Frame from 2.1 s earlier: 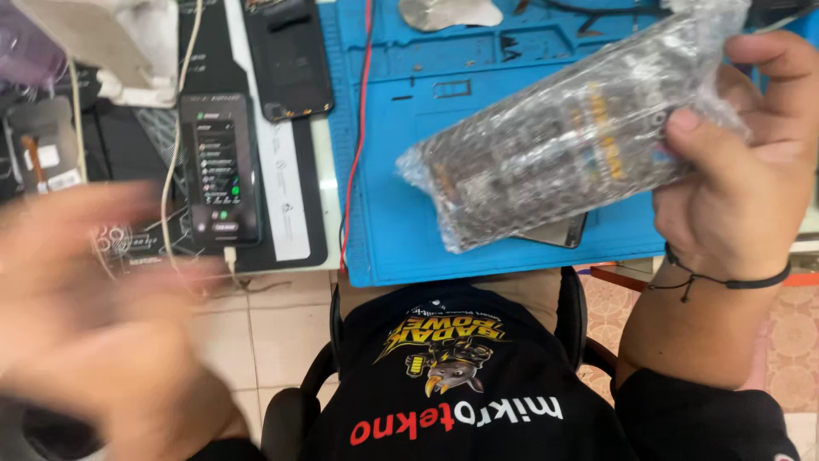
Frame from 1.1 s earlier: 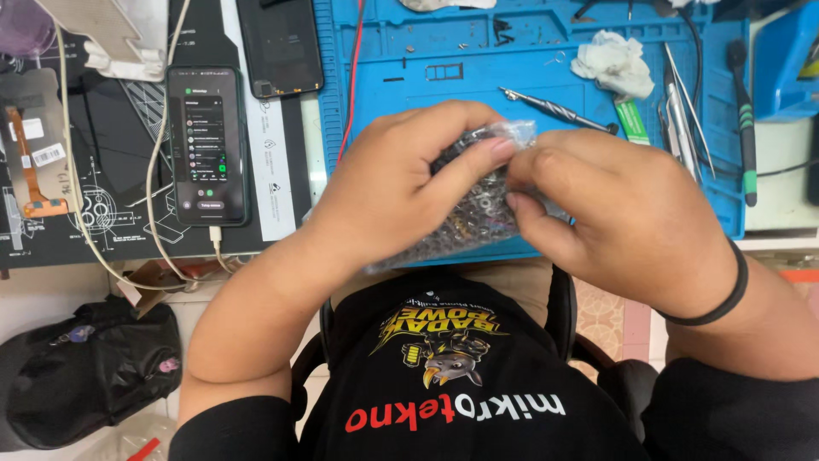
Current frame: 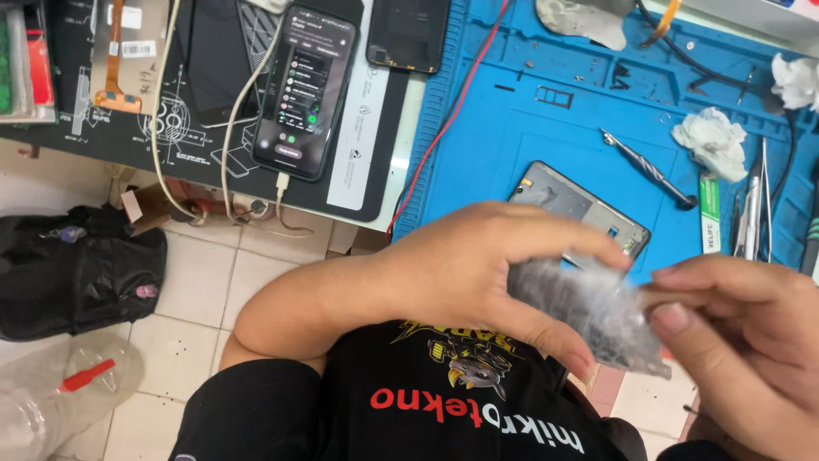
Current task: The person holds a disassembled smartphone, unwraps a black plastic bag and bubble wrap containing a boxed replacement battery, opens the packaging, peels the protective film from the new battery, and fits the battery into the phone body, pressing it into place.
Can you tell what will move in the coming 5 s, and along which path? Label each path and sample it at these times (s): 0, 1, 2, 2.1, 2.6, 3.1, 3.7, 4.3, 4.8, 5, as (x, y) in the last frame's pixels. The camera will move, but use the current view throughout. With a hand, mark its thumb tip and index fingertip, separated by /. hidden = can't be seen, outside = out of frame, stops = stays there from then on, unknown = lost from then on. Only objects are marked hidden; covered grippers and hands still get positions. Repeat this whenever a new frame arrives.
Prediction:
clear bubble wrap: (591, 314) (520, 299) (510, 410) (522, 368) (497, 231) (510, 245) (533, 229) (506, 174) (468, 140) (428, 131)
black Meetoo package: (582, 314) (511, 304) (503, 408) (522, 370) (495, 247) (505, 256) (530, 247) (500, 198) (469, 152) (425, 143)
left hand: (587, 346)/(601, 271) (522, 317)/(533, 274) (475, 380)/(490, 378) (484, 345)/(495, 332) (496, 163)/(481, 150) (516, 184)/(501, 172) (521, 206)/(471, 129) (486, 188)/(512, 153) (454, 107)/(464, 87) (416, 92)/(443, 83)
right hand: (663, 319)/(673, 274) (578, 341)/(585, 270) (675, 324)/(711, 282) (693, 321)/(734, 268) (490, 319)/(511, 294) (537, 259)/(631, 182) (540, 271)/(578, 226) (518, 245)/(526, 215) (449, 331)/(474, 317) (450, 322)/(470, 299)

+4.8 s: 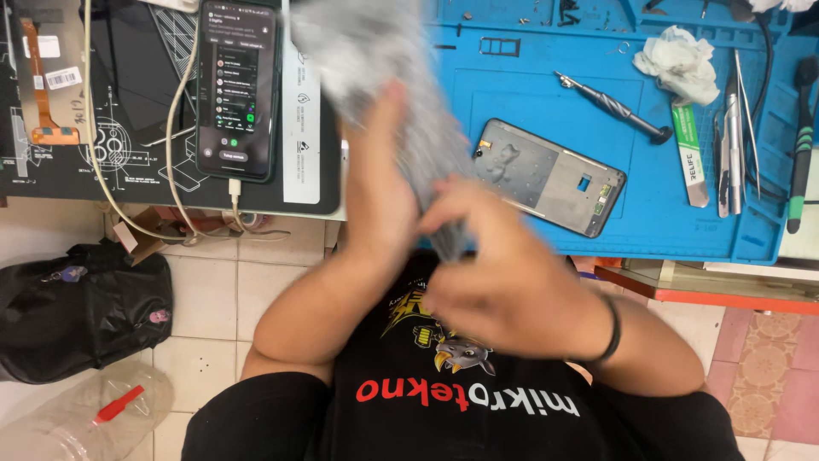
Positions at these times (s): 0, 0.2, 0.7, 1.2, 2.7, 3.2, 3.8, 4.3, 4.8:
clear bubble wrap: (403, 109) (358, 107) (432, 128) (418, 99) hidden outside outside hidden hidden
black Meetoo package: (407, 122) (358, 120) (381, 129) (355, 116) (800, 166) (758, 152) (769, 181) (754, 156) (593, 177)
left hand: (381, 76)/(396, 53) (337, 67)/(371, 53) (336, 92)/(384, 76) (414, 174)/(373, 84) unknown
right hand: (420, 311)/(441, 293) (420, 302)/(434, 275) (525, 188)/(532, 165) (543, 188)/(574, 175) outside (787, 178)/(785, 144) outside (776, 131)/(793, 80) (625, 205)/(619, 166)

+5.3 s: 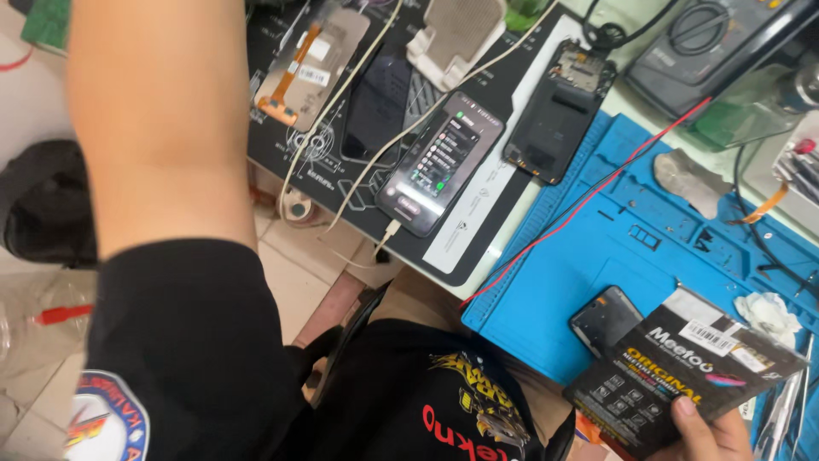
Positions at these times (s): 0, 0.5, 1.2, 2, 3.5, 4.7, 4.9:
black Meetoo package: (676, 374) (702, 397) (634, 324) (644, 421) (639, 430) (643, 382) (643, 362)
left hand: (379, 202)/(372, 178) (350, 225)/(322, 193) (650, 426)/(643, 236) outside/(720, 398) (587, 428)/(615, 432) (685, 320)/(672, 316) (677, 306)/(667, 297)
right hand: (683, 405)/(692, 364) (757, 414)/(724, 356) (583, 353)/(606, 337) (690, 428)/(710, 415) outside (759, 383)/(785, 398) (742, 411)/(767, 416)

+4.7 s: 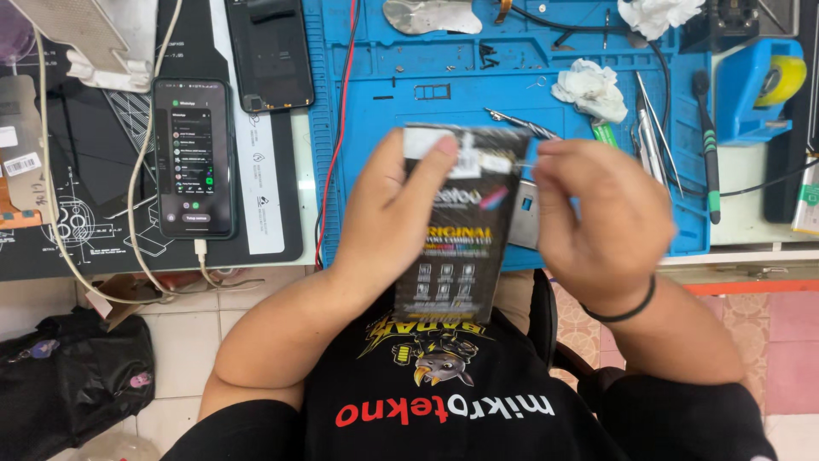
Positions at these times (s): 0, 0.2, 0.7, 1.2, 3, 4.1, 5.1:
black Meetoo package: (458, 224) (450, 206) (463, 204) (472, 159) hidden hidden hidden
replacement phone screen with yellow back: hidden hidden hidden hidden (686, 210) (575, 106) (498, 84)
left hand: (452, 146)/(460, 147) (430, 139)/(440, 134) (442, 153)/(451, 139) (505, 256)/(418, 93) unknown
right hand: (540, 156)/(551, 156) (548, 190)/(564, 180) (477, 210)/(523, 140) (453, 230)/(495, 189) (780, 256)/(764, 252) (509, 219)/(523, 192) (494, 220)/(515, 192)

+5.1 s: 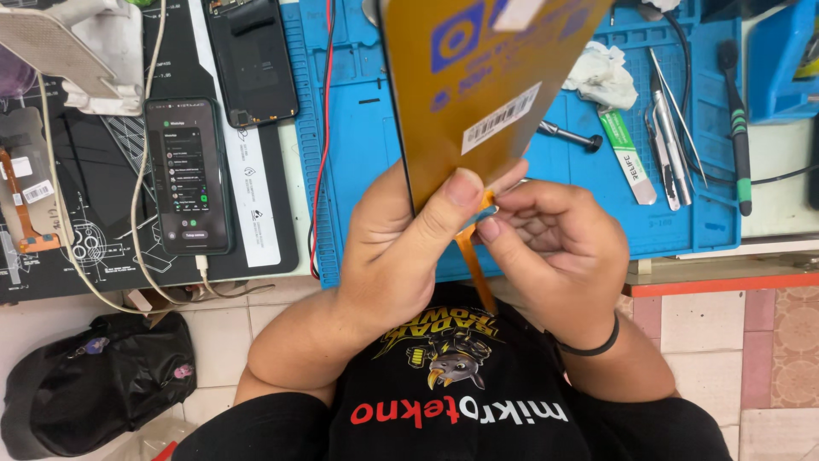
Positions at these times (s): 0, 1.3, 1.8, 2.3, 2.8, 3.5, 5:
replacement phone screen with yellow back: (480, 83) (441, 92) (276, 123) (307, 114) (403, 106) (402, 130) (383, 229)
left hand: (467, 189)/(497, 156) (449, 190)/(471, 169) (318, 201)/(335, 169) (325, 193)/(353, 167) (379, 154)/(415, 134) (213, 142)/(326, 71) (285, 257)/(427, 159)
right hand: (490, 226)/(512, 195) (502, 255)/(517, 244) (535, 85)/(544, 65) (518, 62)/(527, 51) (484, 171)/(485, 143) (508, 156)/(506, 127) (416, 222)/(419, 209)

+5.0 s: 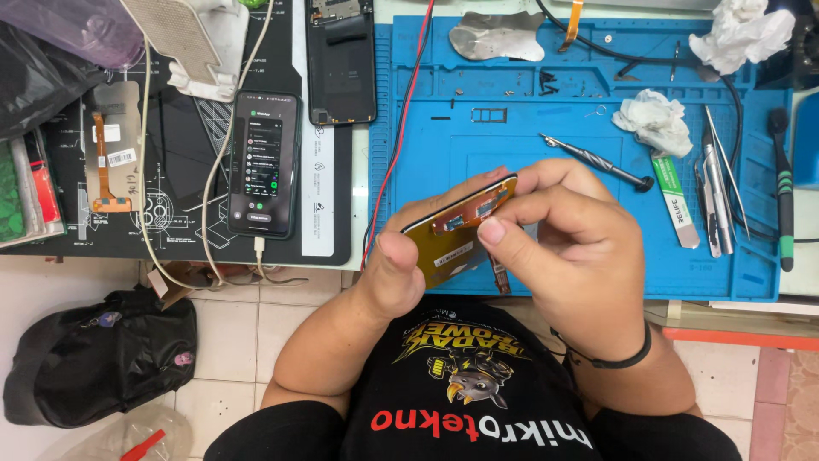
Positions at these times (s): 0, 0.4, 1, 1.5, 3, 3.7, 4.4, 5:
replacement phone screen with yellow back: (458, 233) (463, 239) (469, 245) (468, 248) (470, 255) (472, 258) (458, 231) (464, 242)
left hand: (382, 243)/(500, 176) (388, 259)/(502, 185) (392, 273)/(508, 195) (392, 288)/(509, 195) (464, 222)/(499, 209) (465, 209)/(498, 198) (404, 200)/(470, 159) (438, 228)/(487, 186)
right hand: (489, 232)/(493, 220) (486, 238)/(502, 236) (490, 244)/(507, 245) (483, 243)/(500, 246) (479, 219)/(521, 195) (488, 225)/(527, 197) (493, 251)/(492, 233) (491, 236)/(494, 233)

